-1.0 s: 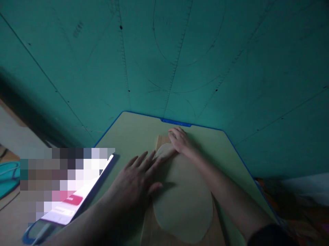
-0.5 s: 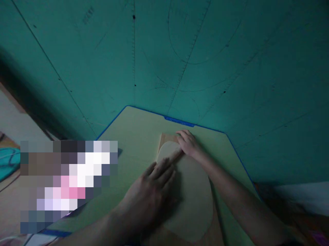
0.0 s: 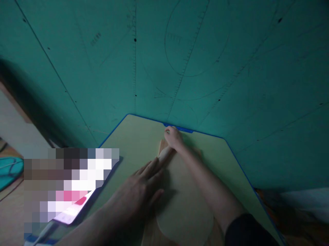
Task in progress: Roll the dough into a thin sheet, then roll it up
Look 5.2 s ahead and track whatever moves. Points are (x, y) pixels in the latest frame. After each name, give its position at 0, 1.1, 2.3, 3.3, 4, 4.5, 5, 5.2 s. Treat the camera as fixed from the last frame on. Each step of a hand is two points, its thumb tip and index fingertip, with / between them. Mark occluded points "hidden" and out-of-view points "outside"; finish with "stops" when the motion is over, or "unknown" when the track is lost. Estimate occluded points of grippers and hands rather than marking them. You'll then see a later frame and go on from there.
wooden rolling pin: (163, 161) (182, 189) (194, 173) (189, 165) (194, 175) (191, 167) (192, 154) (191, 162)
left hand: (160, 188)/(165, 172) (154, 193)/(183, 189) (184, 172)/(181, 159) (194, 148)/(187, 144) (191, 168)/(188, 158) (189, 157)/(184, 146) (193, 138)/(186, 138) (187, 149)/(181, 149)
right hand: (167, 132)/(163, 132) (194, 169)/(187, 166) (198, 177)/(200, 167) (204, 164)/(203, 155) (201, 184)/(202, 166) (201, 166)/(203, 155) (209, 144)/(207, 145) (200, 162)/(201, 157)

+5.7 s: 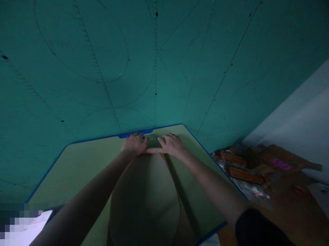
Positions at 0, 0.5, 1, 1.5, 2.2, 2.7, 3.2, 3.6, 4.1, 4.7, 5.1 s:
wooden rolling pin: (153, 150) (154, 176) (151, 162) (152, 184) (124, 205) (121, 207) (118, 207) (121, 216) (110, 205) (114, 214) (101, 209)
left hand: (147, 142)/(146, 140) (147, 198)/(145, 176) (144, 161)/(142, 156) (140, 191)/(138, 173) (111, 235)/(112, 199) (105, 233)/(114, 217) outside/(113, 214) (107, 243)/(122, 213) (88, 233)/(95, 216) (92, 240)/(98, 229) outside/(82, 224)
right hand: (158, 139)/(162, 141) (163, 196)/(163, 172) (159, 161)/(161, 152) (169, 178)/(166, 166) (139, 190)/(139, 172) (132, 179)/(134, 165) (119, 184)/(124, 164) (127, 189)/(124, 172) (112, 172)/(113, 159) (124, 182)/(122, 168) (115, 171)/(112, 158)

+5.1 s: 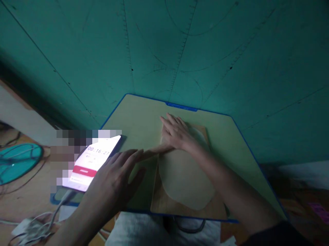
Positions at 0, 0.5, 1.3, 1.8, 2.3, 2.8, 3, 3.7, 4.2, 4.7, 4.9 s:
wooden rolling pin: (152, 152) (153, 149) (178, 181) (185, 171) (178, 148) (185, 182) (182, 169) (182, 190) (183, 190) (183, 192) (183, 208)
left hand: (143, 168)/(145, 155) (133, 162)/(133, 149) (165, 189)/(162, 189) (174, 168)/(167, 160) (170, 127)/(167, 122) (177, 212)/(179, 172) (183, 173)/(174, 145) (176, 226)/(175, 180) (176, 218)/(176, 179) (173, 215)/(176, 183) outside/(174, 217)
right hand: (163, 129)/(160, 118) (158, 128)/(158, 117) (197, 193)/(189, 175) (210, 161)/(203, 154) (200, 126)/(197, 121) (193, 191)/(198, 164) (193, 163)/(197, 147) (191, 215)/(198, 179) (189, 224)/(199, 184) (189, 224)/(201, 185) outside/(206, 213)

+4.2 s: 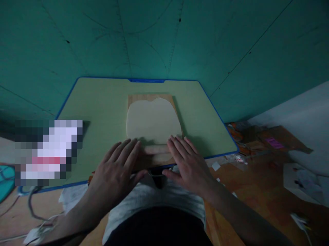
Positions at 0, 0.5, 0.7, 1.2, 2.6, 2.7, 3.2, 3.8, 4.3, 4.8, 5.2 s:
wooden rolling pin: (152, 150) (152, 150) (153, 162) (156, 162) (151, 149) (151, 146) (156, 148) (126, 140) (127, 142) (124, 139) (124, 137)
left hand: (147, 170)/(142, 142) (145, 169)/(142, 145) (141, 197)/(141, 168) (143, 191)/(142, 165) (139, 153)/(136, 128) (139, 151)/(136, 126) (126, 165)/(138, 146) (122, 146)/(120, 136) (128, 153)/(120, 128) (129, 148)/(116, 126) (127, 140)/(113, 118)
right hand: (160, 172)/(166, 141) (161, 171)/(168, 142) (166, 190)/(172, 160) (169, 189)/(175, 161) (165, 154)/(165, 133) (165, 152)/(164, 131) (178, 156)/(173, 137) (126, 119)/(129, 112) (131, 136)/(131, 119) (131, 134)/(131, 118) (129, 128)/(129, 114)

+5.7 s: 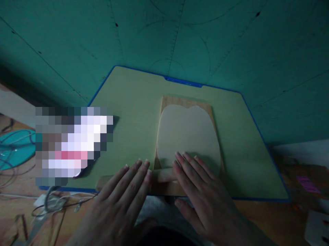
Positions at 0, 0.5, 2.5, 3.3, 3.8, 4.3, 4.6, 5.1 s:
wooden rolling pin: (152, 178) (157, 166) (117, 138) (164, 148) (165, 129) (162, 141) (164, 130) (164, 128)
left hand: (153, 212)/(155, 174) (161, 187)/(155, 140) (108, 155)/(123, 157) (145, 150)/(150, 147) (158, 122)/(155, 106) (156, 124)/(158, 107) (156, 121)/(158, 104) (161, 118)/(162, 100)
right hand: (176, 199)/(171, 165) (164, 165)/(164, 136) (152, 162)/(156, 135) (191, 142)/(185, 131) (184, 115)/(181, 106) (180, 120)/(180, 108) (184, 115)/(185, 105) (184, 114)/(185, 104)

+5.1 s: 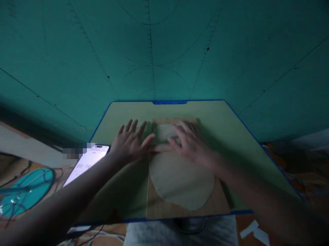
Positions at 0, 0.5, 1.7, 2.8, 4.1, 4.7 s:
wooden rolling pin: (157, 148) (163, 137) (210, 154) (134, 132) (145, 128) (145, 128)
left hand: (153, 140)/(152, 124) (155, 140)/(155, 121) (189, 130)/(182, 122) (130, 132)/(129, 139) (162, 127)/(159, 130) (167, 126)/(164, 131)
right hand: (171, 133)/(172, 124) (176, 123)/(177, 121) (213, 149)/(212, 136) (190, 121)/(185, 120) (184, 122)/(182, 125) (181, 131)/(181, 126)

